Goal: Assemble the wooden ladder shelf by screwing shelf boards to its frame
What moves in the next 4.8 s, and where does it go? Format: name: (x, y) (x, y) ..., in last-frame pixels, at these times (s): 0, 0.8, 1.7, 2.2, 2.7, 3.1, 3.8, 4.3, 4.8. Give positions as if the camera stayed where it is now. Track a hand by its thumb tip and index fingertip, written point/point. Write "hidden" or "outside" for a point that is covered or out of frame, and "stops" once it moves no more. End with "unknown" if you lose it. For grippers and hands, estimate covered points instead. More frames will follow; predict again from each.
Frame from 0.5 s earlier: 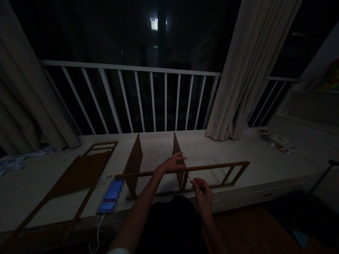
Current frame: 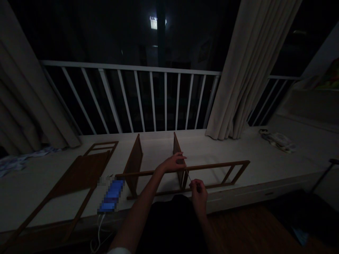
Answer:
right hand: (194, 183)/(193, 183) (192, 181)/(186, 182) (190, 186)/(186, 181) (190, 184)/(188, 180) (192, 181)/(191, 180) (194, 181)/(195, 179) (194, 182)/(195, 181) (192, 186)/(190, 180) (193, 184)/(193, 179)

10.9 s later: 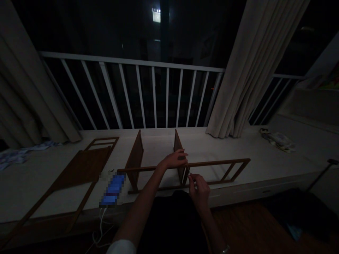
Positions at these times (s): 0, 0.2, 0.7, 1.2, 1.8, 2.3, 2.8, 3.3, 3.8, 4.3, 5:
small metal hex key: (189, 172) (190, 172) (190, 173) (189, 172) (190, 171) (190, 170) (191, 171) (190, 172) (192, 172) (194, 173) (213, 193)
left hand: (187, 162)/(188, 156) (187, 161)/(188, 156) (187, 162)/(188, 156) (187, 163)/(188, 156) (187, 162)/(188, 155) (189, 167)/(188, 156) (189, 168)/(189, 156) (190, 166)/(189, 157) (191, 165)/(189, 158) (193, 169)/(191, 158) (193, 168)/(191, 158)
right hand: (190, 179)/(189, 178) (191, 178)/(190, 178) (192, 177)/(192, 179) (192, 175)/(186, 179) (192, 173)/(194, 183) (189, 173)/(194, 182) (192, 173)/(196, 183) (191, 173)/(194, 183) (193, 175)/(197, 183) (194, 175)/(198, 184) (213, 200)/(206, 200)

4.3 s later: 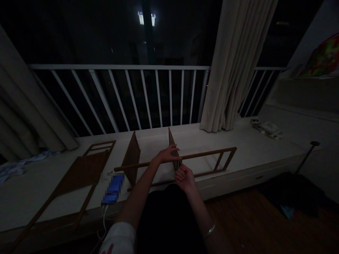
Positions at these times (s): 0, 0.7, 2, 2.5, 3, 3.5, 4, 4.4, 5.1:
small metal hex key: (181, 163) (198, 178) (189, 192) (193, 196) (186, 188) (184, 186) stops
left hand: (180, 160)/(179, 151) (180, 159)/(179, 151) (182, 160)/(175, 149) (186, 162)/(177, 161) (189, 161)/(181, 163) stops
right hand: (182, 165)/(185, 172) (198, 183)/(193, 185) (191, 193)/(189, 191) (195, 197)/(194, 197) (187, 187)/(186, 190) (184, 188)/(183, 188) stops

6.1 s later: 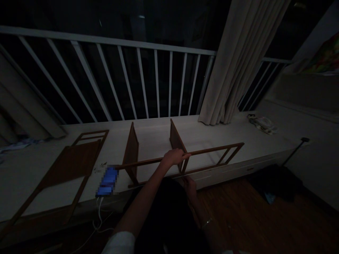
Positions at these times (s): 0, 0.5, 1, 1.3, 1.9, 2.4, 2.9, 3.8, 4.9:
small metal hex key: (184, 178) (184, 177) (183, 177) (184, 178) (185, 177) (184, 177) (184, 177) (183, 177) (188, 162)
right hand: (184, 179)/(182, 177) (184, 179)/(183, 177) (183, 179)/(182, 177) (183, 180)/(182, 177) (185, 178)/(184, 179) (183, 177)/(182, 180) (183, 177)/(182, 179) (182, 177)/(182, 180) (191, 165)/(188, 166)

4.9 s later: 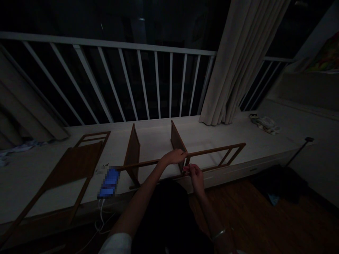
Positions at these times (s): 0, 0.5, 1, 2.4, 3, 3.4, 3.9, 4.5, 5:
right hand: (191, 166)/(188, 167) (189, 160)/(187, 163) (189, 159)/(188, 162) (189, 159)/(188, 161) (190, 158)/(188, 161) (191, 161)/(190, 162) (190, 161)/(187, 164) (190, 161)/(189, 164) (192, 158)/(190, 164)

